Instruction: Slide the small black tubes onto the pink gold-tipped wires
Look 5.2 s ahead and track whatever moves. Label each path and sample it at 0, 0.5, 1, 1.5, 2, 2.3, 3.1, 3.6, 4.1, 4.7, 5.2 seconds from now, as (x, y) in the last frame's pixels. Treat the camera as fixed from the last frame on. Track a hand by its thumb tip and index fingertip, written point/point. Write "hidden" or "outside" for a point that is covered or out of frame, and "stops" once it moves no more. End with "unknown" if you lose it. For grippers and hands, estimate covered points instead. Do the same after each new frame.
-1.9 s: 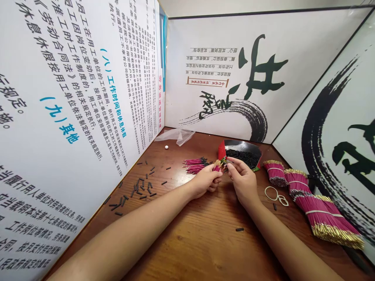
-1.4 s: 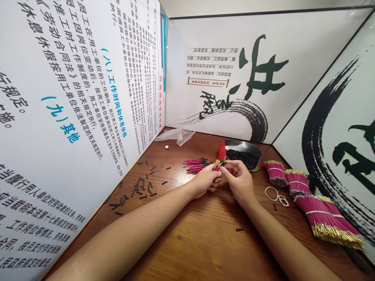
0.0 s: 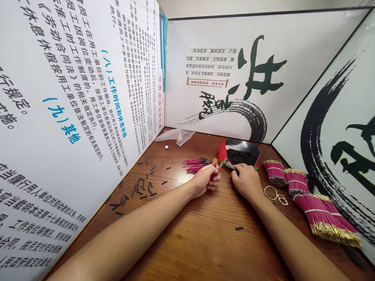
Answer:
small black tube: hidden hidden (230, 162) (227, 163) (226, 166) (226, 166) (222, 168) stops
left hand: (218, 174)/(215, 172) (217, 172)/(215, 172) (220, 171)/(216, 169) (221, 173)/(218, 166) (223, 174)/(220, 166) (223, 174)/(220, 167) (220, 172)/(217, 169) (216, 177)/(219, 166) (217, 172)/(215, 168) (222, 167)/(215, 169) (223, 167)/(213, 168)
right hand: (234, 171)/(230, 168) (235, 168)/(230, 165) (235, 163)/(231, 161) (231, 165)/(228, 163) (233, 166)/(227, 166) (234, 166)/(228, 167) (227, 169)/(225, 169) (227, 168)/(223, 167) (223, 167)/(223, 165) (223, 167)/(222, 166) (223, 168)/(222, 168)

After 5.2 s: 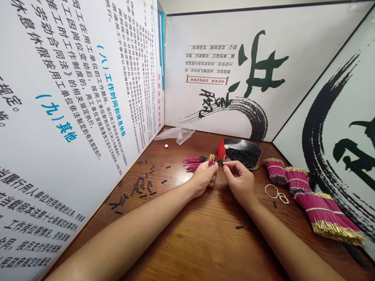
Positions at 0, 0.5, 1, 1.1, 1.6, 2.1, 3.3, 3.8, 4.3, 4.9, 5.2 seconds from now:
left hand: (223, 165)/(213, 167) (214, 169)/(217, 169) (213, 169)/(211, 168) (212, 168)/(211, 168) (218, 173)/(217, 173) (220, 171)/(221, 170) (222, 170)/(215, 168) stops
right hand: (223, 166)/(222, 166) (237, 166)/(233, 165) (235, 168)/(232, 168) (234, 169)/(232, 168) (233, 169)/(232, 168) (234, 169)/(233, 167) (233, 162)/(234, 166) (230, 164)/(224, 164) stops

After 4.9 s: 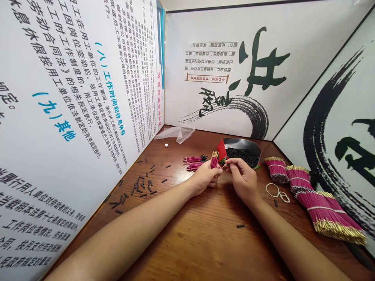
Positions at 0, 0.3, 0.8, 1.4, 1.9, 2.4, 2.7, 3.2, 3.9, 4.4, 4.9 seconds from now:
right hand: (231, 163)/(225, 164) (231, 163)/(225, 163) (228, 164)/(223, 164) (223, 165)/(225, 163) (220, 166)/(223, 164) (224, 165)/(223, 162) (238, 162)/(236, 160) (225, 164)/(224, 164) (240, 161)/(239, 156) (237, 165)/(234, 163) (239, 162)/(236, 157)

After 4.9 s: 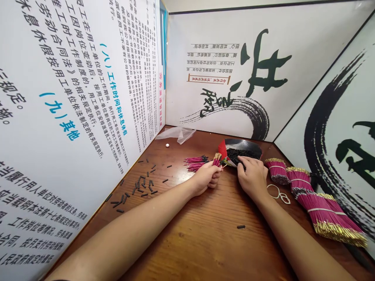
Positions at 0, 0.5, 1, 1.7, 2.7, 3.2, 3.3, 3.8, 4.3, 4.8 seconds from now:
small black tube: hidden hidden (240, 159) (227, 163) (222, 162) hidden hidden hidden hidden hidden
right hand: (240, 163)/(237, 158) (241, 163)/(239, 156) (241, 161)/(239, 157) (232, 164)/(225, 163) (226, 165)/(226, 161) (241, 163)/(239, 158) (234, 163)/(231, 162) (223, 165)/(224, 173) (241, 159)/(238, 163) (240, 166)/(241, 166)

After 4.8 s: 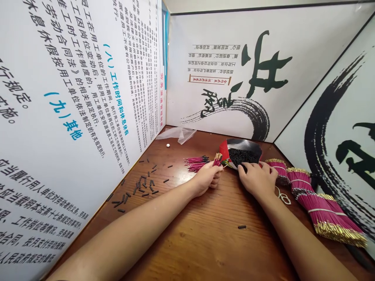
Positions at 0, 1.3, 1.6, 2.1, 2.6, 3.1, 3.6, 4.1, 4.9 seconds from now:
small black tube: hidden hidden hidden (239, 164) (230, 165) (229, 164) (229, 165) (229, 165) (224, 163)
right hand: (241, 166)/(242, 166) (241, 165)/(238, 165) (241, 164)/(238, 162) (241, 166)/(238, 165) (235, 166)/(232, 165) (233, 165)/(230, 164) (233, 165)/(228, 165) (234, 165)/(230, 165) (226, 165)/(227, 164)

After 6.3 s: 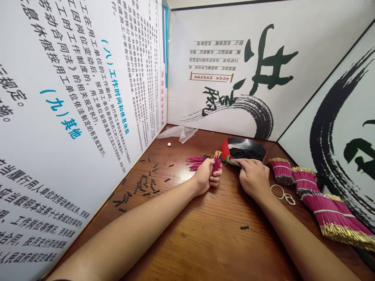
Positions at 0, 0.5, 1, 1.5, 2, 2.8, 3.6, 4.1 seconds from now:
left hand: (216, 163)/(220, 166) (215, 162)/(221, 171) (217, 163)/(216, 170) (225, 163)/(220, 168) (225, 163)/(221, 167) (219, 171)/(220, 166) (222, 168)/(216, 168) (225, 167)/(218, 168)
right hand: (242, 167)/(233, 161) (240, 169)/(234, 164) (239, 169)/(234, 165) (237, 170)/(232, 163) (239, 169)/(237, 162) (237, 169)/(234, 165) (241, 164)/(238, 156) (237, 160)/(233, 156)

